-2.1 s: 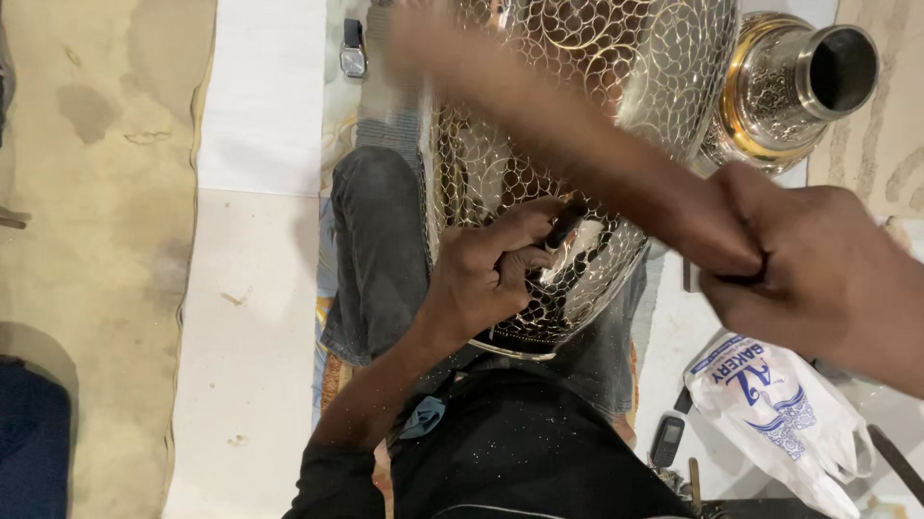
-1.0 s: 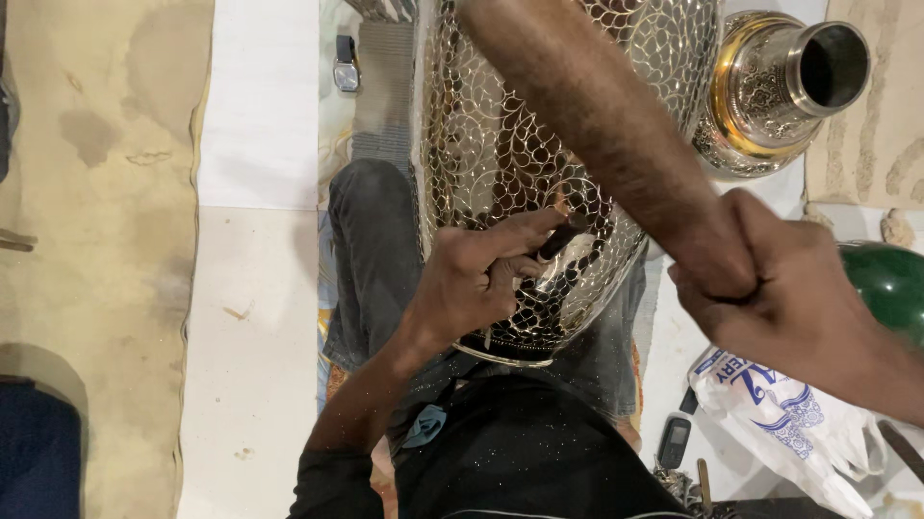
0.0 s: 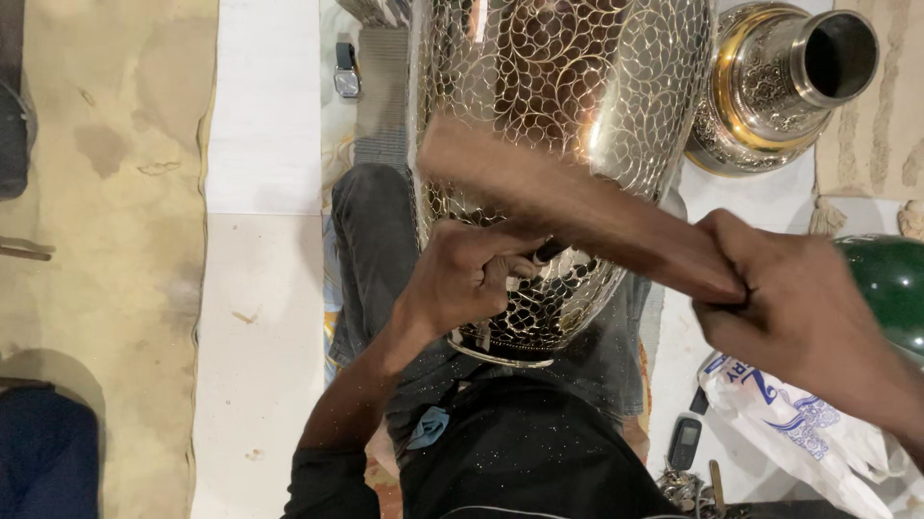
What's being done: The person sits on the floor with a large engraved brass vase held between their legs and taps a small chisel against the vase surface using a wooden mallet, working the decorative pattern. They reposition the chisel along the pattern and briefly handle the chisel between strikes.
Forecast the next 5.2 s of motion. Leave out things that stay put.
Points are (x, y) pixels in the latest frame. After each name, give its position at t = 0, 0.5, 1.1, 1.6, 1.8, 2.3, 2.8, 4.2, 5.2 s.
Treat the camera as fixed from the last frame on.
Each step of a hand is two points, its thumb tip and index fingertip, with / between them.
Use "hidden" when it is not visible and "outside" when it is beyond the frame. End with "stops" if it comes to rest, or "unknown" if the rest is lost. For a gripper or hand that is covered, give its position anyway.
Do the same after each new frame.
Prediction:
wooden mallet stick: (582, 213) (649, 169) (695, 122) (628, 204) (705, 159) (733, 132) (810, 156) (793, 172) (586, 216)
small dark metal chisel: (549, 251) (555, 244) (562, 237) (573, 248) (579, 250) (571, 245) (574, 244) (556, 244) (526, 250)
left hand: (501, 265)/(550, 233) (489, 268)/(552, 222) (487, 253)/(555, 234) (503, 265)/(575, 227) (500, 268)/(566, 242) (496, 252)/(564, 236) (494, 256)/(567, 235) (474, 258)/(548, 231) (464, 255)/(538, 215)
right hand: (706, 307)/(730, 270) (693, 307)/(717, 272) (700, 300)/(722, 272) (703, 316)/(721, 292) (701, 324)/(726, 302) (684, 298)/(697, 277) (674, 299)/(699, 287) (661, 310)/(678, 295) (672, 304)/(685, 279)

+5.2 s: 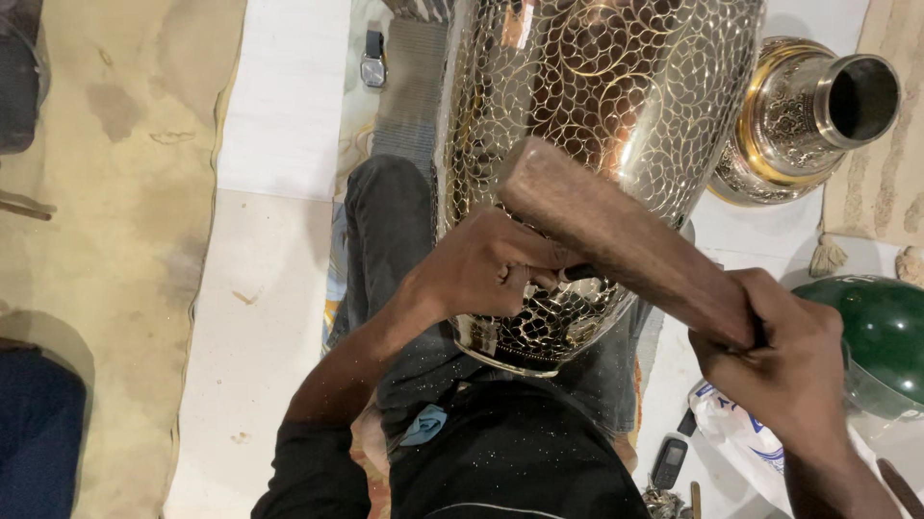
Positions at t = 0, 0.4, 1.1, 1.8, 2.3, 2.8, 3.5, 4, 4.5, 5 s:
wooden mallet stick: (630, 245) (685, 205) (643, 225) (732, 202) (716, 217) (656, 233) (760, 190) (695, 201) (914, 138) (842, 146)
small dark metal chisel: (580, 271) (602, 269) (600, 268) (604, 274) (610, 274) (612, 273) (645, 246) (639, 234) (643, 225) (639, 220)
left hand: (518, 270)/(598, 240) (519, 259)/(598, 248) (521, 281)/(588, 259) (529, 270)/(607, 258) (526, 282)/(585, 270) (537, 279)/(592, 273) (563, 246)/(605, 247) (561, 248)/(563, 251) (556, 225)/(639, 212) (557, 221)/(619, 220)
right hand: (707, 334)/(722, 311) (683, 331)/(711, 316) (702, 333)/(721, 315) (713, 345)/(729, 326) (704, 351)/(739, 342) (718, 344)/(750, 327) (753, 318)/(782, 300) (749, 309)/(773, 285) (764, 283)/(817, 291) (756, 285)/(792, 259)

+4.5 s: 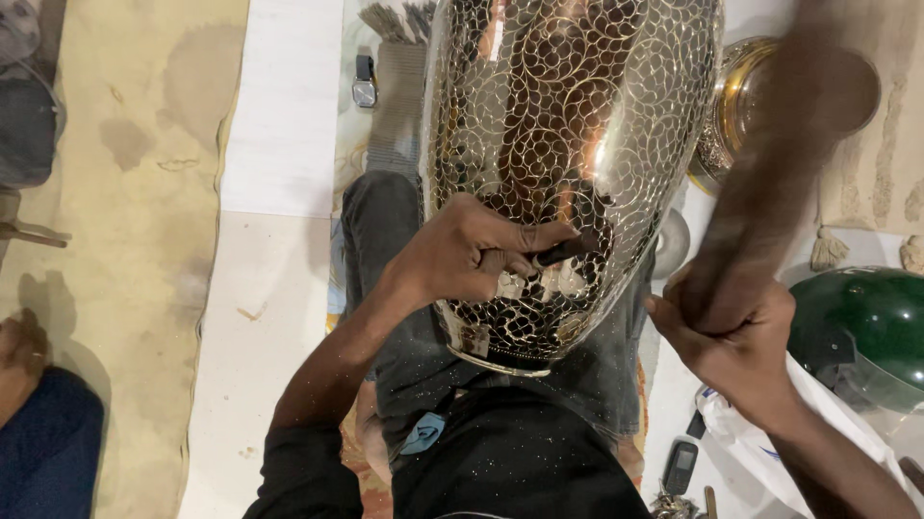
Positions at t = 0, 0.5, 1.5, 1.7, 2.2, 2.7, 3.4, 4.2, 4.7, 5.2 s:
wooden mallet stick: (772, 173) (720, 180) (630, 161) (688, 197) (652, 278) (642, 262) (720, 245) (634, 279) (655, 259) (629, 235)
small dark metal chisel: (564, 251) (561, 247) (516, 180) (501, 175) (549, 285) (553, 281) (568, 279) (547, 290) (564, 266) (577, 273)
left hand: (490, 253)/(560, 239) (490, 250)/(543, 248) (499, 219)/(521, 197) (499, 218)/(517, 190) (494, 265)/(554, 268) (491, 277)/(558, 263) (510, 271)/(574, 260) (515, 276)/(565, 278) (498, 271)/(554, 260) (511, 266)/(582, 266)
right hand: (665, 302)/(707, 308) (660, 303)/(687, 280) (649, 288)/(666, 264) (604, 306)/(627, 296) (594, 371)/(613, 359) (664, 348)/(688, 350) (646, 329)/(667, 361) (618, 351)/(648, 355) (605, 366)/(629, 339) (705, 319)/(727, 309)

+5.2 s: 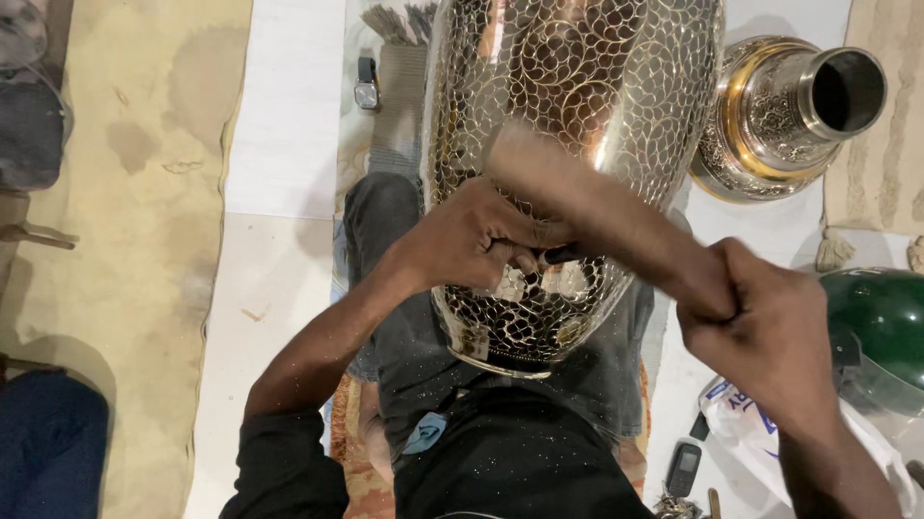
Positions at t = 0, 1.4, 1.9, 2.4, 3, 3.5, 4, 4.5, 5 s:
wooden mallet stick: (612, 219) (696, 263) (682, 242) (753, 211) (674, 187) (648, 196) (694, 220) (745, 150) (696, 134)
small dark metal chisel: (564, 254) (546, 185) (597, 227) (596, 238) (600, 221) (594, 193) (614, 194) (660, 213) (650, 200)
left hand: (505, 248)/(568, 246) (536, 220)/(550, 184) (529, 218)/(603, 209) (524, 249)/(602, 214) (523, 240)/(608, 210) (547, 194)/(606, 162) (562, 215)/(623, 167) (599, 238)/(671, 188) (595, 206)/(650, 184)
right hand: (680, 294)/(699, 284) (620, 335)/(631, 325) (639, 331)/(657, 313) (692, 303)/(709, 290) (683, 278)/(717, 278) (661, 301)/(673, 288) (649, 303)/(664, 288) (794, 284)/(806, 257) (806, 250)/(814, 211)

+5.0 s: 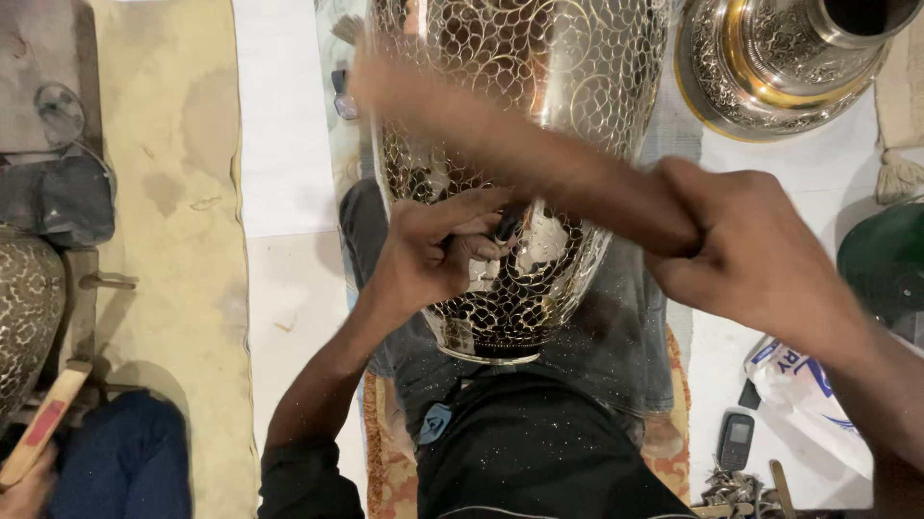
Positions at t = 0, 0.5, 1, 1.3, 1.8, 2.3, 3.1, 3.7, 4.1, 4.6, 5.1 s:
wooden mallet stick: (527, 156) (523, 120) (514, 155) (516, 118) (524, 146) (558, 63) (630, 43) (504, 125) (499, 125) (496, 86) (504, 91)
small dark metal chisel: (510, 223) (508, 213) (505, 213) (508, 203) (511, 203) (515, 190) (515, 183) (511, 191) (508, 193) (510, 181) (496, 167)
left hand: (461, 236)/(499, 211) (460, 234)/(499, 201) (460, 225)/(505, 187) (469, 217)/(499, 192) (467, 214)/(510, 178) (471, 220)/(512, 171) (487, 198)/(515, 157) (472, 201)/(511, 164) (466, 207)/(502, 160) (453, 215)/(495, 168) (455, 194)/(494, 140)
right hand: (658, 263)/(660, 221) (651, 252)/(660, 217) (645, 243)/(653, 209) (655, 244)/(662, 210) (666, 230)/(671, 204) (656, 209)/(666, 176) (671, 186)/(673, 149) (658, 204)/(672, 160) (644, 195)/(656, 153) (641, 193)/(652, 159) (613, 189)/(613, 142)

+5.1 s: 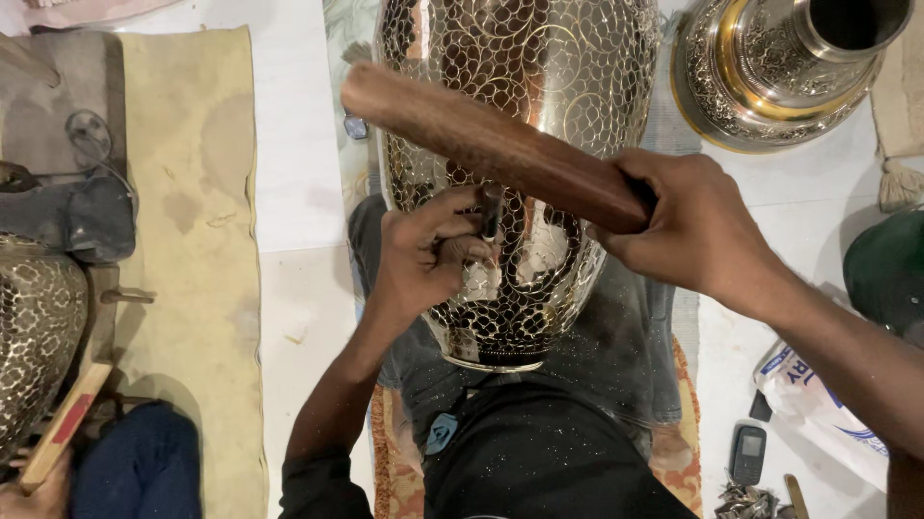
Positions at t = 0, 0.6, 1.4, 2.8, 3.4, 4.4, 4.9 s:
wooden mallet stick: (495, 147) (468, 93) (577, 75) (466, 95) (464, 146) (515, 169) (501, 159)
small dark metal chisel: (491, 213) (486, 211) (479, 209) (477, 208) (469, 212) (480, 217) (478, 214)
left hand: (453, 238)/(488, 190) (455, 232)/(487, 192) (448, 224)/(476, 181) (429, 232)/(462, 193) (418, 237)/(462, 185) (420, 245)/(478, 194) (426, 241)/(475, 196)
right hand: (599, 237)/(598, 193) (604, 224)/(612, 192) (601, 209)/(609, 183) (578, 217)/(589, 187) (582, 236)/(592, 207) (614, 257)/(616, 222) (596, 254)/(603, 230)

